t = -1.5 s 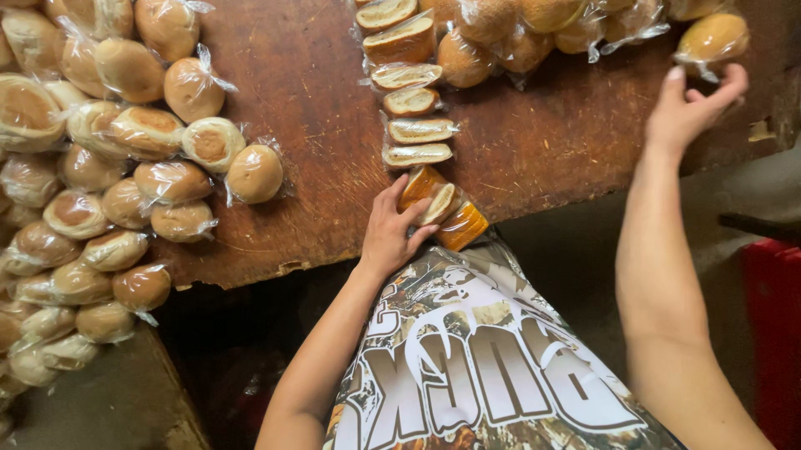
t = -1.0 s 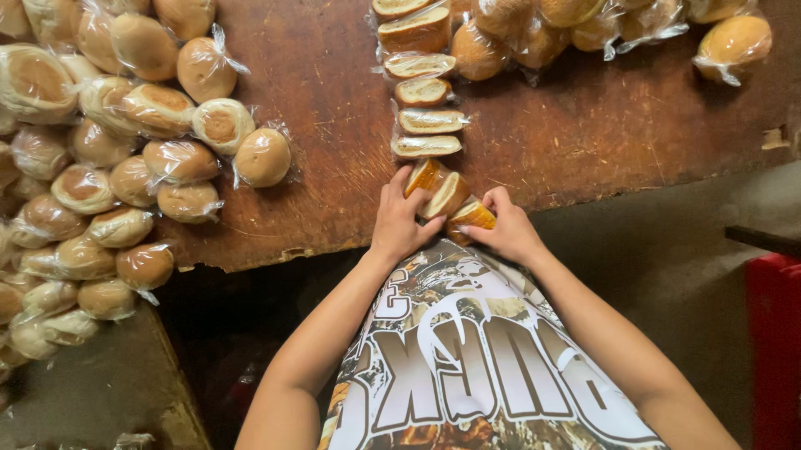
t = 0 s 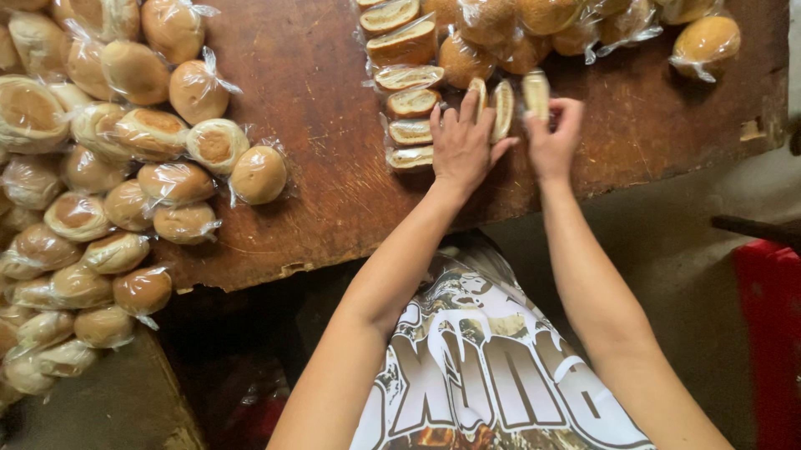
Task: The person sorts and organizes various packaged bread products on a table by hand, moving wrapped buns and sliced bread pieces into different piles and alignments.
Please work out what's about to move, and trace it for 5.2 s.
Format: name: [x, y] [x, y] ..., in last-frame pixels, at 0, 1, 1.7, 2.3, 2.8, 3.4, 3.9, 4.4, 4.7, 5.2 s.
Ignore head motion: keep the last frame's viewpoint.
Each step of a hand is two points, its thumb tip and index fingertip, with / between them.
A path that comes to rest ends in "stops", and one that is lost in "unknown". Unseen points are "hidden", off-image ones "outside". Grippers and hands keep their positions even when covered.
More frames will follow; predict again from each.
wrapped bread slice: [536, 98] [504, 96] hidden hidden hidden hidden hidden hidden hidden [518, 91]
pair of wrapped bread slices: hidden hidden outside outside outside outside outside outside outside [289, 390]
left hand: [513, 142]/[490, 107] [362, 248]/[340, 217] outside outside outside outside outside outside outside [116, 442]/[81, 431]
right hand: [533, 115]/[553, 109] [518, 105]/[534, 79] [189, 399]/[185, 391] outside outside outside outside outside outside [325, 386]/[308, 366]

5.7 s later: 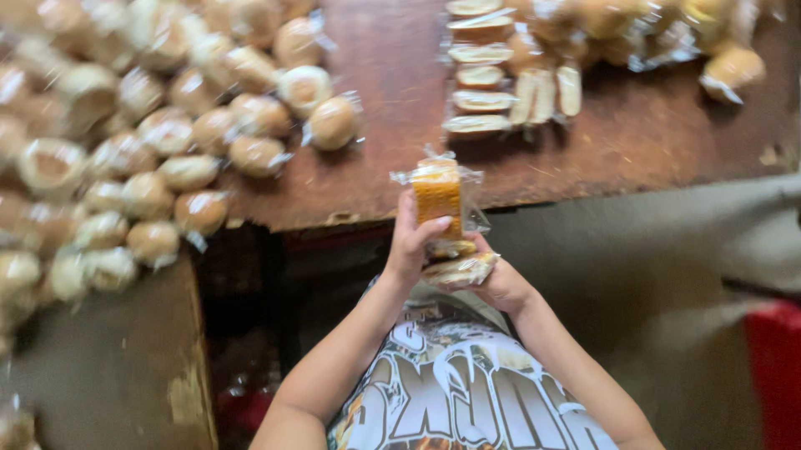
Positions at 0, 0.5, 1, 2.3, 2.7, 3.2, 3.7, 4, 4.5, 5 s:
pair of wrapped bread slices: [457, 262] [626, 212] [668, 104] [663, 83] [631, 86] [664, 85] [664, 85] hidden hidden hidden
stack of wrapped bread slices: [437, 198] [610, 140] [636, 100] [608, 91] [592, 88] [603, 91] [603, 91] [603, 91] hidden hidden
left hand: [444, 220]/[432, 183] [613, 172]/[579, 136] [651, 142]/[613, 100] [617, 129]/[650, 72] [612, 128]/[616, 71] [581, 170]/[587, 107] [280, 271]/[241, 261] [210, 431]/[162, 449] outside outside
right hand: [464, 267]/[450, 232] [622, 228]/[627, 200] [683, 131]/[665, 104] [669, 99]/[680, 70] [621, 96]/[642, 69] [614, 155]/[659, 130] [489, 287]/[496, 269] [461, 328]/[469, 318] [400, 365]/[407, 356] [174, 410]/[164, 398]

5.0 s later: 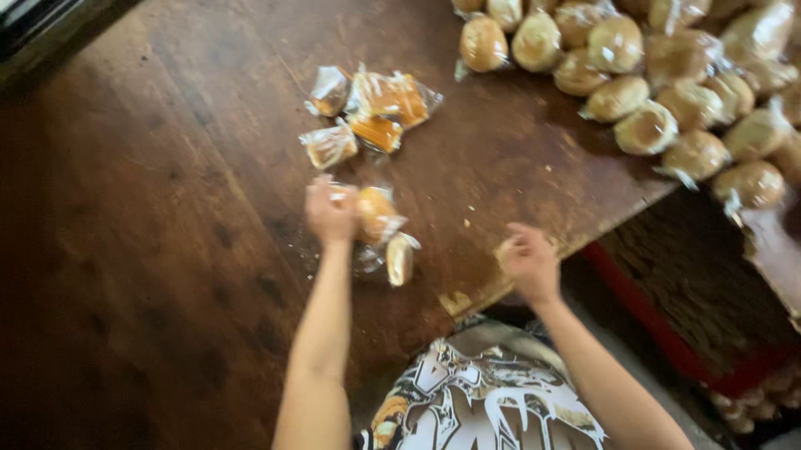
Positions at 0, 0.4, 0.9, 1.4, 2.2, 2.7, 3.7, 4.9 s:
wrapped bread slice: [329, 145] [334, 135] [378, 178] [384, 142] [417, 142] [401, 194] [477, 216] outside
wrapped bread slice: [335, 196] [400, 190] [400, 190] [400, 190] [400, 190] [420, 210] [501, 238] outside
pair of wrapped bread slices: [376, 214] [427, 231] [454, 216] [460, 198] [462, 160] [516, 267] outside outside
left hand: [350, 191]/[327, 179] [342, 113]/[311, 95] [387, 188]/[359, 160] [389, 153]/[376, 134] [415, 167]/[397, 135] [409, 210]/[409, 184] [503, 225]/[454, 210] outside
right hand: [509, 244]/[513, 228] [424, 258]/[424, 232] [457, 242]/[461, 221] [462, 226]/[479, 202] [467, 191]/[472, 160] [507, 286]/[529, 259] outside outside

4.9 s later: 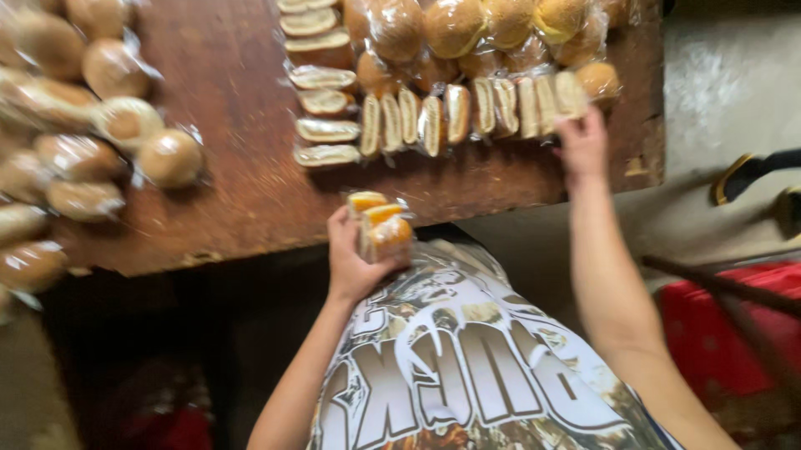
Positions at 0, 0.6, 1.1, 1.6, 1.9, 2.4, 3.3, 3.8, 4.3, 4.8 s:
wrapped bread slice: [379, 228] [374, 210] [360, 193] [365, 189] stops
wrapped bread slice: [390, 238] [391, 210] [390, 185] [393, 179] stops
pair of wrapped bread slices: [552, 103] [516, 115] stops
wrapped bread slice: outside outside outside outside outside outside [214, 341] [276, 280] [337, 289] [307, 301]
wrapped dark bread slice: outside outside outside outside outside outside [191, 260] [305, 254] [357, 265] [334, 264]
pair of wrapped bread slices: outside outside outside outside outside outside outside outside outside [90, 162]
left hand: [402, 263]/[380, 219] [403, 229]/[364, 208] [370, 230]/[332, 191] [367, 236]/[326, 191] [238, 285]/[189, 274] [18, 314]/outside [170, 278]/[136, 285] [125, 224]/[124, 224] outside [113, 170]/[43, 166]
right hand: [556, 119]/[580, 98] [474, 168]/[480, 159] [387, 217]/[390, 184] [380, 231]/[389, 207] [395, 278]/[399, 265] [396, 306]/[403, 292] [241, 346]/[202, 321] [285, 300]/[280, 261] [338, 310]/[359, 260] [316, 326]/[297, 288]

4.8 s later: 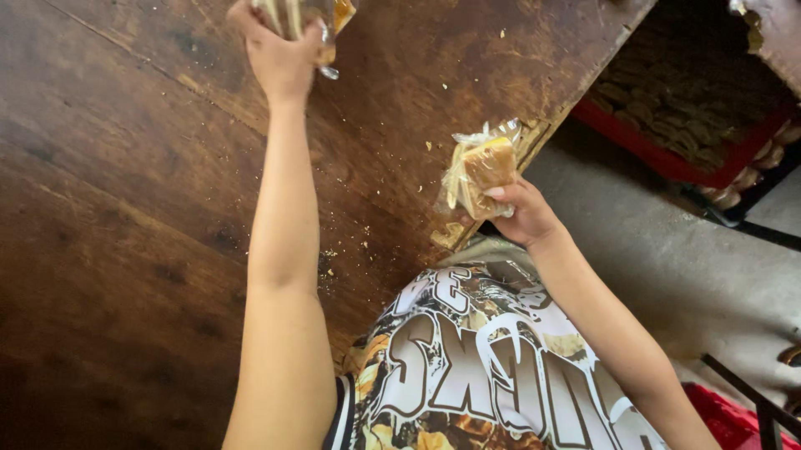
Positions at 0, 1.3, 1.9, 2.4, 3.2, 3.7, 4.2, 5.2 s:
wrapped bread slice: [486, 172] [621, 209] [669, 241] [576, 307] [594, 298] [604, 260] [720, 131] [730, 83]
wrapped dark bread slice: [466, 177] [582, 210] [628, 227] [547, 299] [582, 277] [594, 237] [631, 188] [713, 82]
pair of wrapped bread slices: [298, 18] [543, 208] [585, 214] [519, 289] [579, 255] [590, 214] [618, 172] [676, 85]
wrapped bread slice: hidden [207, 124] [229, 169] [416, 179] [560, 126] [599, 103] [605, 96] [613, 91]
left hand: [315, 29]/[259, 14] [221, 106]/[193, 135] [213, 177]/[197, 184] [404, 158]/[394, 144] [578, 115]/[579, 108] [603, 101]/[623, 92] [575, 141]/[616, 103] [606, 121]/[656, 87]
right hand: [496, 195]/[472, 163] [641, 223]/[604, 188] [692, 234]/[656, 199] [581, 317]/[577, 277] [594, 313]/[593, 279] [599, 276]/[598, 248] [697, 152]/[718, 130] [652, 97]/[693, 77]

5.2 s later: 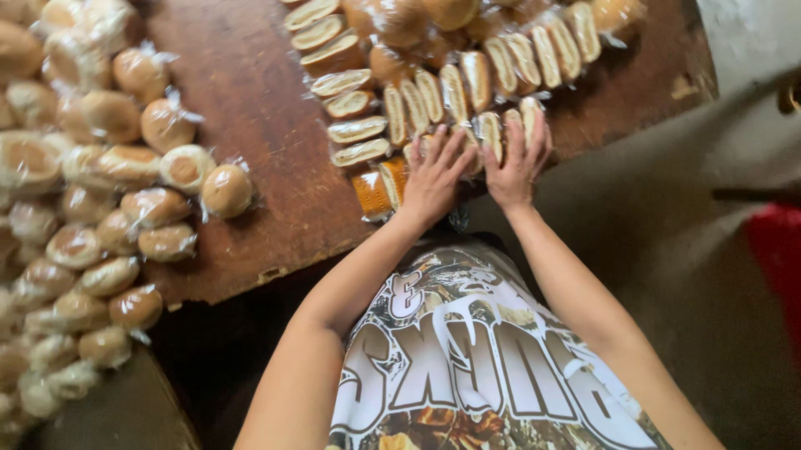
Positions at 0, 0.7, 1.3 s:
left hand: [454, 178]/[475, 142] [412, 223]/[353, 201] [317, 322]/[270, 325]
right hand: [482, 145]/[508, 119] [519, 241]/[526, 244] [451, 254]/[459, 251]

